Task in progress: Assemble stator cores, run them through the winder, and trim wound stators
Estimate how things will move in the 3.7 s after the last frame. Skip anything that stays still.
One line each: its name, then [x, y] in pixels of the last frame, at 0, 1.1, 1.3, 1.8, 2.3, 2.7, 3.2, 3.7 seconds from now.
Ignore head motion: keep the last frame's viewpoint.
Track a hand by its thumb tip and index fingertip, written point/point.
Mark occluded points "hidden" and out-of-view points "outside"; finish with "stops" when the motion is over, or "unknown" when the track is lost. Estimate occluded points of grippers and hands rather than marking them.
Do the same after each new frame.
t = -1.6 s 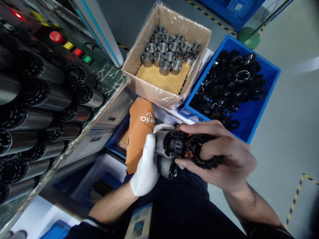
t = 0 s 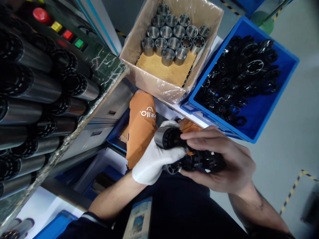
pair of steel stator cores: [168, 147] [163, 137] [163, 137] [162, 144] [169, 142] [171, 146] [167, 148] [160, 144]
handful of black plastic end caps: [204, 161] [192, 151] [193, 150] [197, 160] [188, 137] [201, 149] [201, 158] hidden
left hand: [186, 149]/[177, 128] [148, 111]/[170, 112] [152, 111]/[170, 111] [133, 126]/[158, 118] [161, 124]/[175, 136] [158, 127]/[173, 126] [163, 140]/[172, 129] [170, 141]/[164, 128]
right hand: [180, 168]/[192, 145] [175, 158]/[173, 155] [171, 158]/[169, 152] [173, 178]/[174, 150] [184, 140]/[187, 136] [178, 148]/[186, 143] [179, 158]/[182, 143] unknown

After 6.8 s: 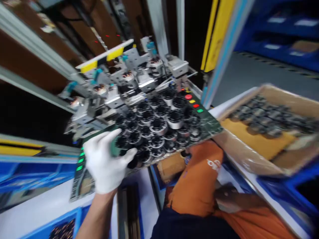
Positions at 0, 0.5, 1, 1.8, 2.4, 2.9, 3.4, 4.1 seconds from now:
pair of steel stator cores: hidden hidden hidden [294, 184] [273, 228] [268, 226] [278, 231] [281, 232]
left hand: [134, 147]/[121, 131] [310, 160]/[294, 148] [289, 131]/[283, 123] [304, 169]/[305, 172] outside/[281, 210] [252, 190]/[273, 204] [266, 205]/[286, 212] [279, 220]/[303, 223]

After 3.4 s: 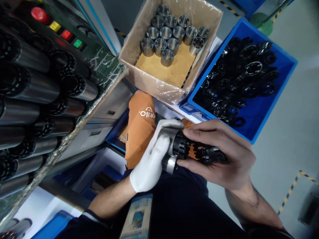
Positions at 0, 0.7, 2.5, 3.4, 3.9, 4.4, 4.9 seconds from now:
pair of steel stator cores: [168, 149] [168, 149] [162, 142] [162, 143] [170, 142] [176, 141] [173, 149]
handful of black plastic end caps: [208, 155] [208, 162] [195, 165] [203, 163] [230, 104] [244, 109] [213, 143]
left hand: [159, 135]/[176, 128] [166, 141]/[183, 130] [131, 115]/[172, 113] unknown
right hand: [177, 158]/[185, 131] [176, 161]/[186, 139] [165, 169]/[176, 144] [168, 169]/[193, 161] [224, 102]/[221, 99] [228, 106]/[234, 98] [193, 135]/[189, 125]

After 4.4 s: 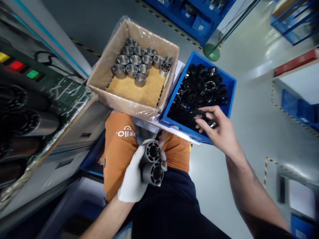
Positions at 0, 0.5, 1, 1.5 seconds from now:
pair of steel stator cores: [153, 163] [148, 174] [150, 169] [140, 158]
handful of black plastic end caps: [207, 121] [180, 164] [180, 169] [176, 160]
left hand: [147, 142]/[158, 146] [136, 163]/[153, 151] [153, 164]/[157, 149] [140, 141]/[141, 140]
right hand: [195, 120]/[198, 113] [165, 156]/[156, 150] [164, 157]/[158, 158] [173, 167]/[172, 152]

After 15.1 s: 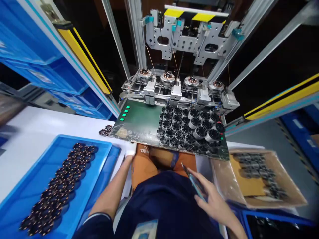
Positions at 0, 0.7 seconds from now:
small wire snips: [194, 184] [157, 167]
left hand: [141, 138]/[137, 136] [158, 173]/[159, 165]
right hand: [194, 195]/[188, 169] [163, 184]/[161, 163]

